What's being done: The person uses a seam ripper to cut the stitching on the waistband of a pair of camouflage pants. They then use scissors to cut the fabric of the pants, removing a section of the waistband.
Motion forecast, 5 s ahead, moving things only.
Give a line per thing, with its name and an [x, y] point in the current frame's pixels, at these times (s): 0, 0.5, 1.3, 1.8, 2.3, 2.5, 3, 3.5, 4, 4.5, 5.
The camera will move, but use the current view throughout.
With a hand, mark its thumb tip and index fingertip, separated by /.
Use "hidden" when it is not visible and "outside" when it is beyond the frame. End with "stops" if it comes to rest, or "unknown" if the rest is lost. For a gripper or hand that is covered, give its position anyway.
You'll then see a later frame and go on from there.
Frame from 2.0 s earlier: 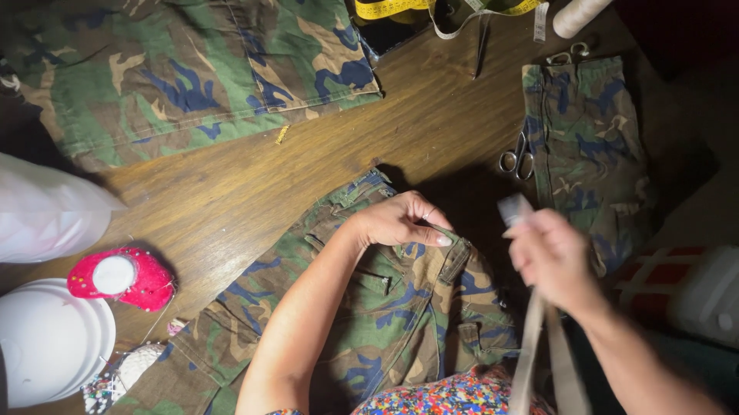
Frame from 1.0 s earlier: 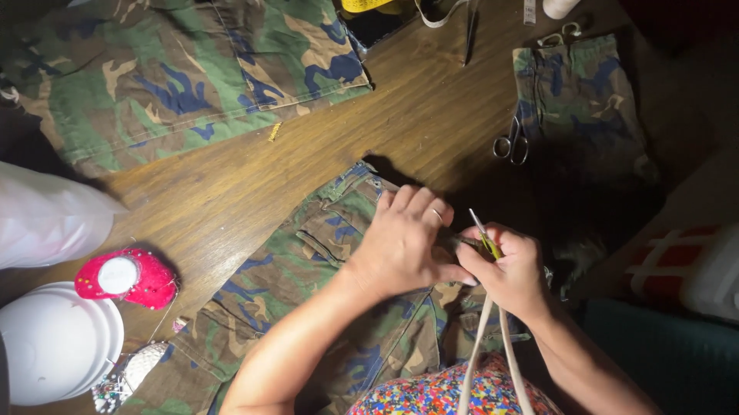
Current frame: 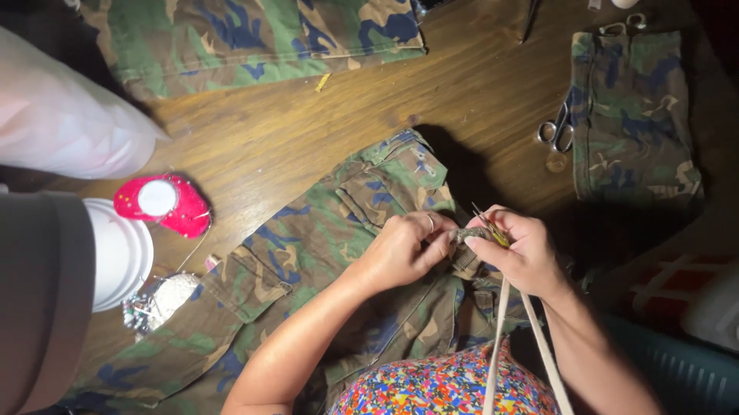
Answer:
camouflage cargo pants: [329, 279] [320, 282] [314, 285] stops
yellow thread snips on a cord: [494, 231] [489, 237] [508, 228] [467, 280] [461, 283] [465, 286] [469, 282] [476, 290] [489, 265] [488, 271] [452, 308]
left hand: [452, 238]/[454, 233] [450, 238]/[451, 243] [449, 233]/[452, 245] [446, 234]/[449, 245] [449, 239]/[454, 245] [451, 241]/[455, 248] [446, 242]/[450, 250] [446, 238]/[446, 249] [455, 243]/[449, 250] [451, 253]/[450, 252] [429, 249]/[439, 244]
right hand: [471, 247]/[469, 238] [465, 247]/[469, 246] [482, 233]/[493, 210] [479, 261]/[456, 292] [473, 251]/[456, 284] [473, 254]/[460, 289] [475, 254]/[461, 288] [480, 264]/[465, 303] [460, 258]/[467, 249] [462, 253]/[471, 255] [441, 282]/[444, 270]

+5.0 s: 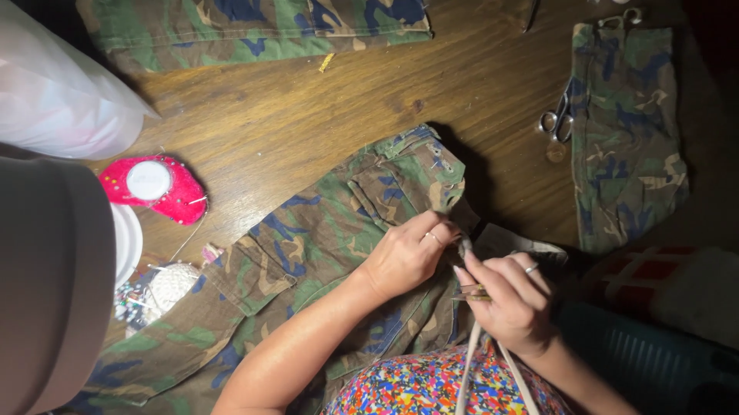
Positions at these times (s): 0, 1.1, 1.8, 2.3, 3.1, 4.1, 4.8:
yellow thread snips on a cord: [473, 293] [493, 323] [493, 294] [491, 290] [495, 291] [495, 286] [537, 306]
left hand: [444, 235]/[454, 230] [461, 224]/[451, 238] [462, 244]/[453, 255] [483, 252]/[475, 257] [484, 256]/[467, 264] [482, 255]/[458, 265] [476, 250]/[457, 264]
right hand: [462, 267]/[465, 255] [494, 313]/[487, 280] [501, 277]/[466, 292] [508, 274]/[468, 290] [507, 270]/[479, 286] [488, 277]/[488, 283] [532, 289]/[507, 302]

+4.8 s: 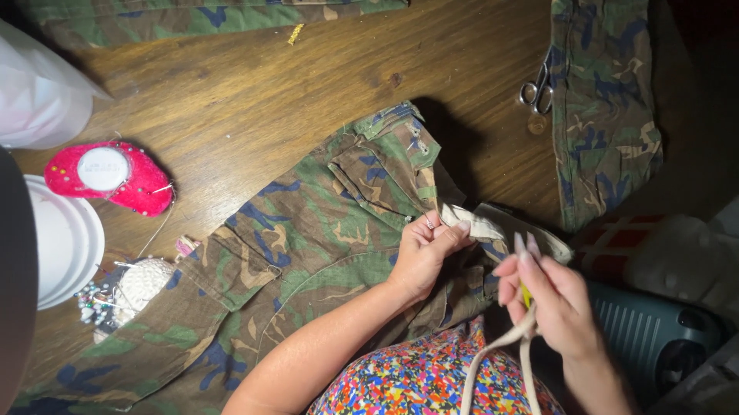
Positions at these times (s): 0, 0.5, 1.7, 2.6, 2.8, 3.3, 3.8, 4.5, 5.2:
camouflage cargo pants: [308, 261] [312, 260] [276, 301] [260, 308] [257, 308] [262, 308] [266, 304] [264, 308] [269, 302]
yellow thread snips on a cord: [528, 277] [496, 247] [442, 338] [451, 193] [462, 195] [498, 215] [519, 182] [509, 207] [512, 200]
left hand: [465, 225]/[447, 240] [478, 244]/[461, 223] [409, 218]/[400, 223] [421, 246]/[410, 231] [425, 248]/[411, 239] [453, 239]/[468, 219] [463, 260]/[452, 260] [468, 233]/[454, 211] [461, 215]/[458, 200]
right hand: [523, 259]/[497, 274] [479, 254]/[478, 246] [434, 288]/[421, 276] [428, 208]/[428, 211] [440, 208]/[436, 208] [457, 236]/[474, 227] [486, 211]/[476, 187] [472, 228]/[465, 222] [474, 217]/[474, 213]

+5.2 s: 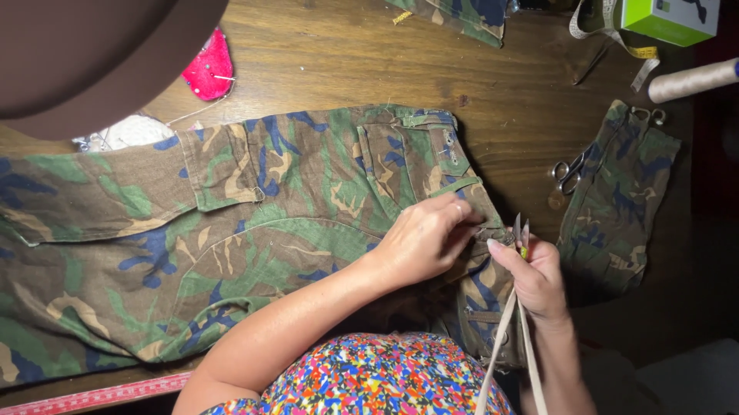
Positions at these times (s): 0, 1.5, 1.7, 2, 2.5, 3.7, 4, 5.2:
camouflage cargo pants: [260, 231] [275, 225] [279, 223] [282, 222] [285, 219] [270, 234] [264, 236] [253, 238]
yellow thread snips on a cord: [522, 242] [514, 310] [531, 293] [495, 280] [483, 285] [412, 314] [398, 311] [463, 253]
left hand: [473, 233]/[476, 220] [499, 241]/[488, 250] [485, 235]/[480, 240] [476, 243]/[476, 234] [479, 246]/[471, 247] [406, 231]/[400, 220] [418, 265]/[415, 262] [427, 268]/[419, 225]
right hand: [481, 243]/[483, 239] [493, 261]/[494, 262] [505, 284]/[525, 258] [498, 269]/[471, 262] [477, 276]/[458, 280] [414, 313]/[416, 306] [397, 310]/[401, 301] [461, 250]/[470, 265]

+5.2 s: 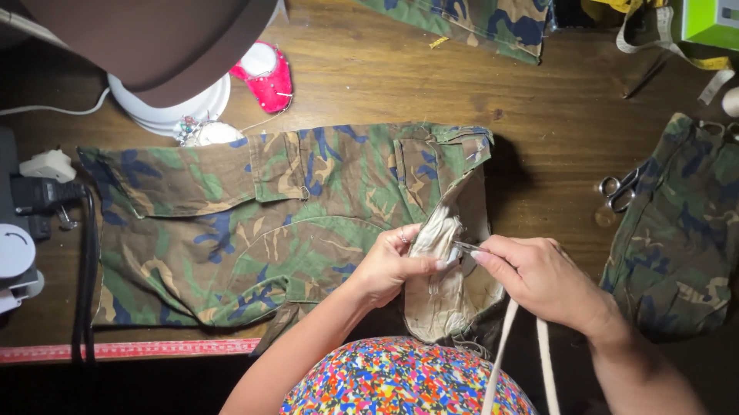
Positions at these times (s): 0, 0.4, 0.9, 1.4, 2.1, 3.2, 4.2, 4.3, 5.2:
yellow thread snips on a cord: [483, 252] [490, 251] [513, 258] [498, 228] [514, 332] [514, 332] hidden hidden hidden
silver metal scissors: [624, 187] [624, 187] [624, 187] [624, 187] [619, 181] [579, 298] [539, 239] stops
left hand: [450, 268]/[445, 228] [448, 258]/[450, 233] [459, 260]/[452, 236] [462, 255]/[454, 225] [451, 252]/[442, 227] [460, 248]/[452, 228] [449, 244]/[443, 222] stops
right hand: [479, 248]/[490, 266] [479, 249]/[487, 276] [491, 257]/[491, 260] [470, 226]/[467, 227] [603, 173]/[633, 171] [648, 325]/[566, 319] [594, 255]/[540, 267] [595, 255]/[540, 267] [591, 250]/[535, 268]

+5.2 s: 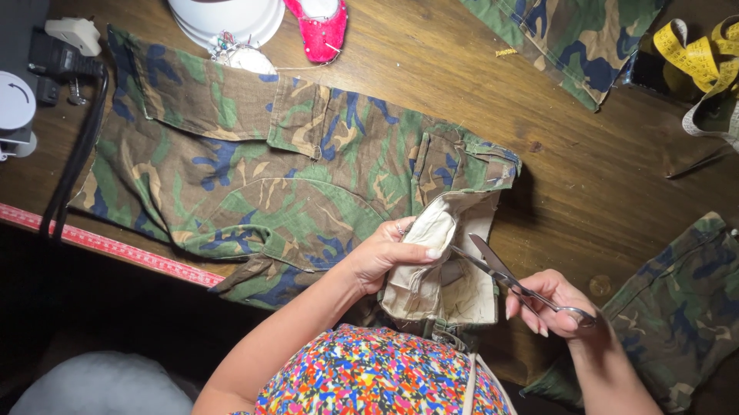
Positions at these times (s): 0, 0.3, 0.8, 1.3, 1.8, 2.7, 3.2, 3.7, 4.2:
silver metal scissors: [520, 286] [506, 288] [515, 279] [523, 282] [507, 284] [508, 282] [502, 277] [502, 277] [519, 289]
right hand: [571, 318]/[509, 314] [540, 329]/[502, 317] [563, 322]/[513, 305] [568, 322]/[528, 280] [521, 333]/[510, 307] [524, 336]/[528, 310] [522, 327]/[512, 299] [521, 333]/[520, 304] [552, 345]/[532, 307]

